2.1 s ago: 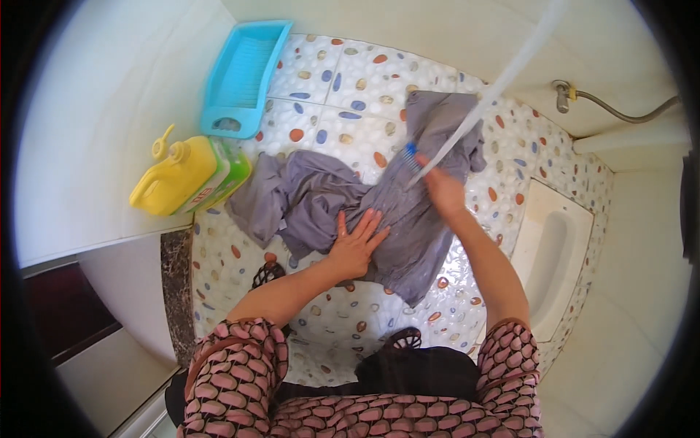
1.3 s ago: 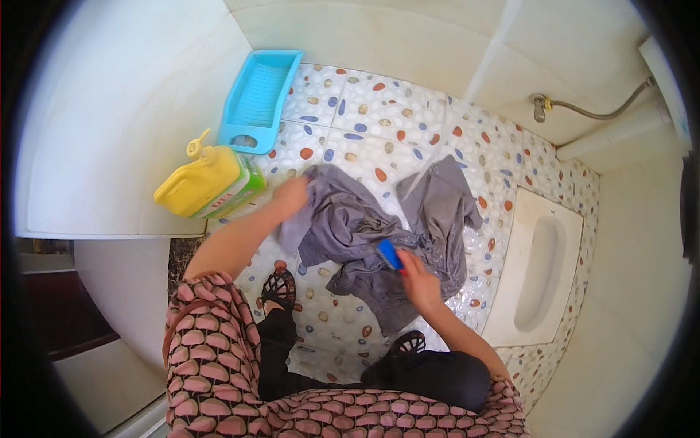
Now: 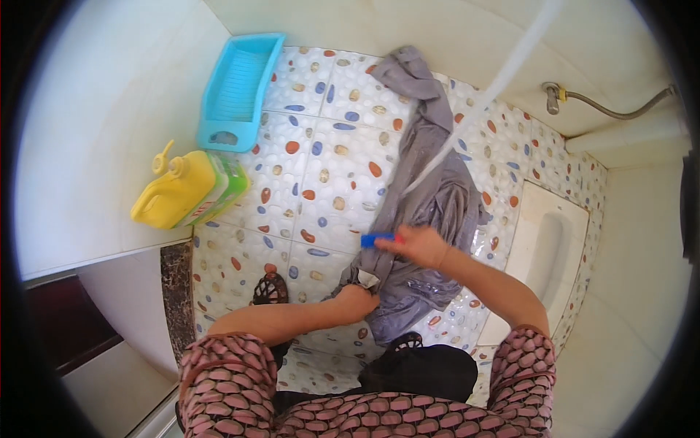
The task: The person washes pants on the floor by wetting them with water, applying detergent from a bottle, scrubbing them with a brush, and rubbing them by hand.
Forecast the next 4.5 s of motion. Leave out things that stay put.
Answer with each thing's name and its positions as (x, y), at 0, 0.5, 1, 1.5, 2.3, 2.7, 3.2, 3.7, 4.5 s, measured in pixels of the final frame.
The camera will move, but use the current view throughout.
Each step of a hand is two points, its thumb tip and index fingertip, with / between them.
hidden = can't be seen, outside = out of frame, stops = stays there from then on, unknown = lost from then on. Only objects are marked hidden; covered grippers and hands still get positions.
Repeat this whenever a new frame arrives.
gray pants: (421, 219) (412, 226) (410, 226) (382, 257) (391, 264) (391, 254) (401, 266) (388, 268) (382, 273)
blue and red scrub brush: (383, 239) (435, 162) (410, 176) (399, 221) (390, 222) (413, 150) (589, 135) (601, 15) (445, 167)
left hand: (364, 311)/(368, 306) (323, 293)/(327, 284) (320, 295)/(325, 287) (346, 252)/(364, 233) (338, 308)/(356, 302) (363, 282)/(375, 278) (396, 203)/(399, 191) (409, 177)/(419, 163) (394, 180)/(413, 153)
right hand: (406, 232)/(389, 225) (433, 196)/(423, 177) (413, 205)/(411, 181) (398, 251)/(400, 226) (422, 211)/(413, 196) (415, 172)/(424, 145) (588, 164)/(593, 143) (597, 50)/(596, 47) (417, 184)/(430, 161)

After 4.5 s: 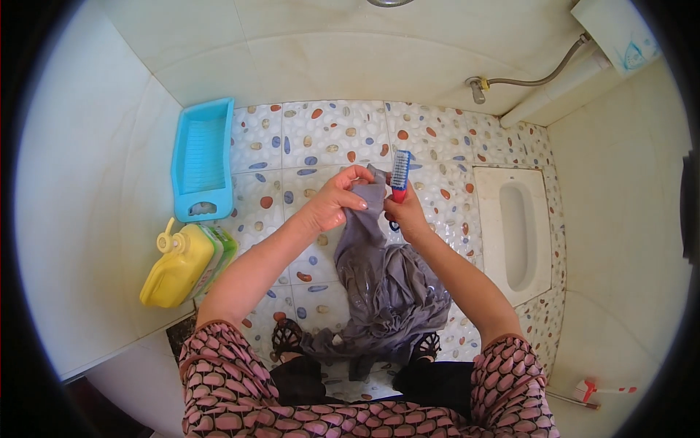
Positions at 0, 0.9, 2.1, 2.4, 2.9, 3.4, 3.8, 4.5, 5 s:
gray pants: (377, 285) (373, 272) (378, 259) (378, 256) (378, 259) (375, 274) (377, 265) (371, 277) (376, 265)
blue and red scrub brush: (399, 181) (432, 134) (378, 211) (350, 223) (383, 168) (340, 243) (342, 234) (348, 186) (427, 169)
left hand: (363, 205)/(371, 177) (331, 129)/(327, 109) (361, 297)/(369, 267) (359, 298)/(367, 267) (361, 296)/(369, 266) (359, 297)/(366, 266) (362, 297)/(368, 268) (355, 271)/(363, 267) (350, 240)/(353, 214)
right hand: (380, 202)/(384, 179) (423, 148)/(427, 135) (401, 211)/(388, 196) (368, 213)/(360, 206) (380, 196)/(370, 184) (350, 233)/(341, 224) (361, 227)/(348, 216) (353, 200)/(351, 181) (419, 182)/(426, 167)

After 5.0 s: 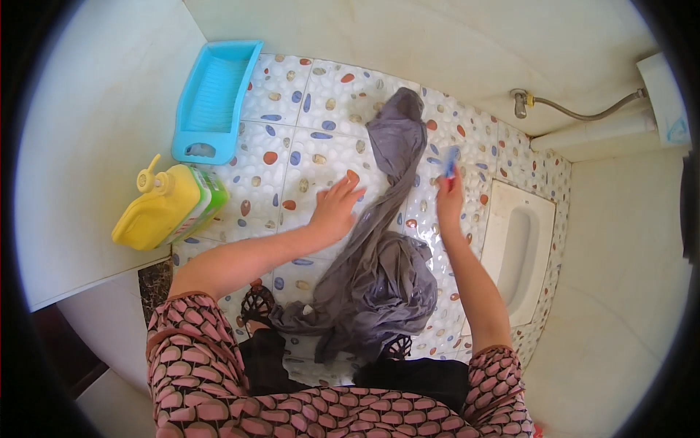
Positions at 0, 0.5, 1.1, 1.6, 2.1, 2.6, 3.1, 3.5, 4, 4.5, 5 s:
gray pants: (372, 257) (374, 250) (379, 248) (372, 246) (360, 252) (381, 228) (361, 246) (378, 240) (361, 228) (342, 223) (351, 220)
blue and red scrub brush: (450, 168) (391, 191) (397, 185) (400, 180) (350, 223) (339, 244) (440, 224) (508, 198) (394, 230) (428, 193) (458, 144)
left hand: (351, 220)/(360, 194) (324, 255)/(327, 250) (323, 267)/(339, 253) (301, 256)/(300, 251) (287, 239)/(278, 222) (293, 263)/(290, 235) (259, 265)/(264, 234) (341, 246)/(357, 232) (323, 235)/(326, 225) (294, 233)/(302, 208) (307, 284)/(331, 274)
right hand: (438, 179)/(449, 166) (397, 217)/(389, 200) (407, 202)/(405, 189) (402, 200)/(399, 186) (373, 238)/(363, 226) (361, 247)/(348, 237) (430, 231)/(445, 219) (477, 215)/(492, 193) (394, 246)/(395, 237) (415, 213)/(420, 206) (446, 162)/(445, 159)

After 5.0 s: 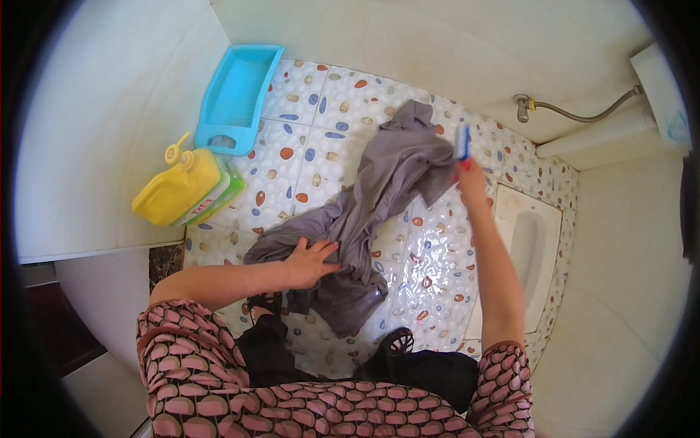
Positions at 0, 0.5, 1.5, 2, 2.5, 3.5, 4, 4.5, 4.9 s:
gray pants: (361, 214) (373, 214) (373, 214) (373, 214) (373, 214) (373, 214) (373, 214) (362, 221) (375, 209)
blue and red scrub brush: (464, 148) (376, 238) (334, 254) (309, 263) (309, 263) (305, 259) (378, 209) (370, 188) (341, 227)
yellow detergent pump bottle: (186, 188) (186, 188) (247, 219) (290, 209) (294, 202) (225, 169) (229, 191) stops
left hand: (314, 275)/(338, 267) (225, 226)/(232, 200) (236, 215)/(239, 188) (306, 198)/(309, 177) (308, 180)/(317, 164) (190, 168)/(189, 150) (300, 273)/(314, 266) (325, 277)/(338, 266) (328, 274)/(341, 263)
right hand: (453, 165)/(452, 162) (393, 249)/(383, 238) (274, 242)/(252, 205) (318, 195)/(354, 159) (333, 181)/(377, 151) (319, 277)/(321, 267) (369, 236)/(374, 216) (380, 215)/(373, 199) (361, 231)/(359, 215)

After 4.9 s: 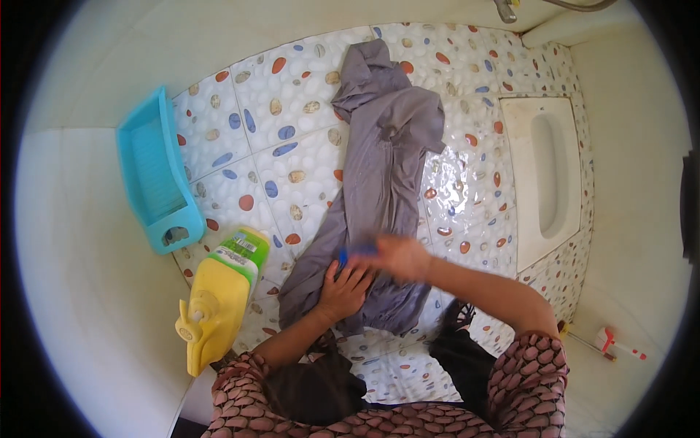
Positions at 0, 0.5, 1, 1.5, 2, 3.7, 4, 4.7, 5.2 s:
gray pants: (377, 197) (373, 210) (377, 225) (376, 215) (379, 211) (380, 218) (381, 219) (372, 222) (387, 205)
blue and red scrub brush: (354, 256) (375, 149) (360, 204) (396, 199) (415, 214) (451, 150) (409, 193) (356, 188) (344, 245)
left hand: (364, 286)/(371, 270) (366, 288)/(374, 271) (366, 288)/(373, 271) (365, 288)/(374, 271) (364, 286)/(373, 271) (381, 344)/(405, 348) (368, 294)/(383, 273) (357, 299)/(364, 277) (360, 299)/(367, 277)
right hand: (376, 235)/(365, 216) (388, 186)/(378, 168) (380, 211)/(366, 193) (412, 211)/(395, 197) (430, 237)/(416, 222) (456, 168)/(468, 137) (428, 213)/(424, 187) (377, 215)/(362, 197) (375, 231)/(356, 222)

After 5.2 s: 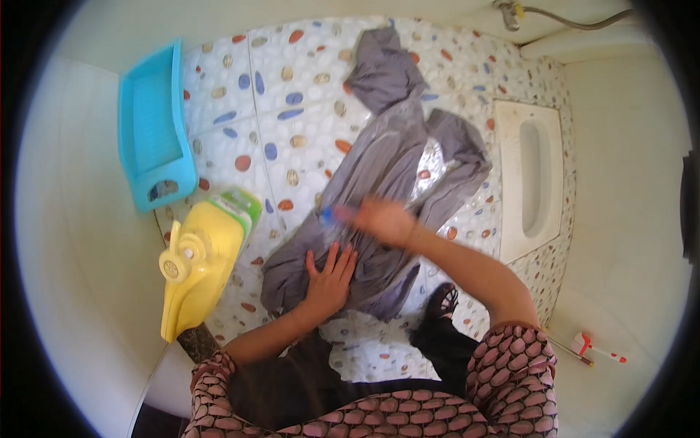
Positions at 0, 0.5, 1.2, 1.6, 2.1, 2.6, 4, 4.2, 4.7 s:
gray pants: (377, 186) (368, 199) (368, 203) (363, 208) (368, 202) (372, 208) (382, 209) (395, 208) (379, 215)
blue and red scrub brush: (337, 216) (388, 141) (386, 156) (367, 163) (347, 256) (409, 165) (408, 129) (442, 111) (363, 178)
left hand: (345, 280)/(353, 256) (346, 281)/(353, 256) (340, 291)/(348, 270) (318, 293)/(318, 267) (316, 292)/(320, 269) (319, 294)/(327, 270) (382, 326)/(390, 325) (379, 327)/(385, 327) (311, 288)/(315, 272)
right hand: (366, 209)/(348, 198) (391, 174)/(378, 153) (392, 187)/(376, 168) (374, 195)/(354, 177) (376, 236)/(355, 226) (420, 189)/(412, 174) (391, 143)/(403, 146) (423, 121)/(429, 127) (380, 200)/(368, 174)

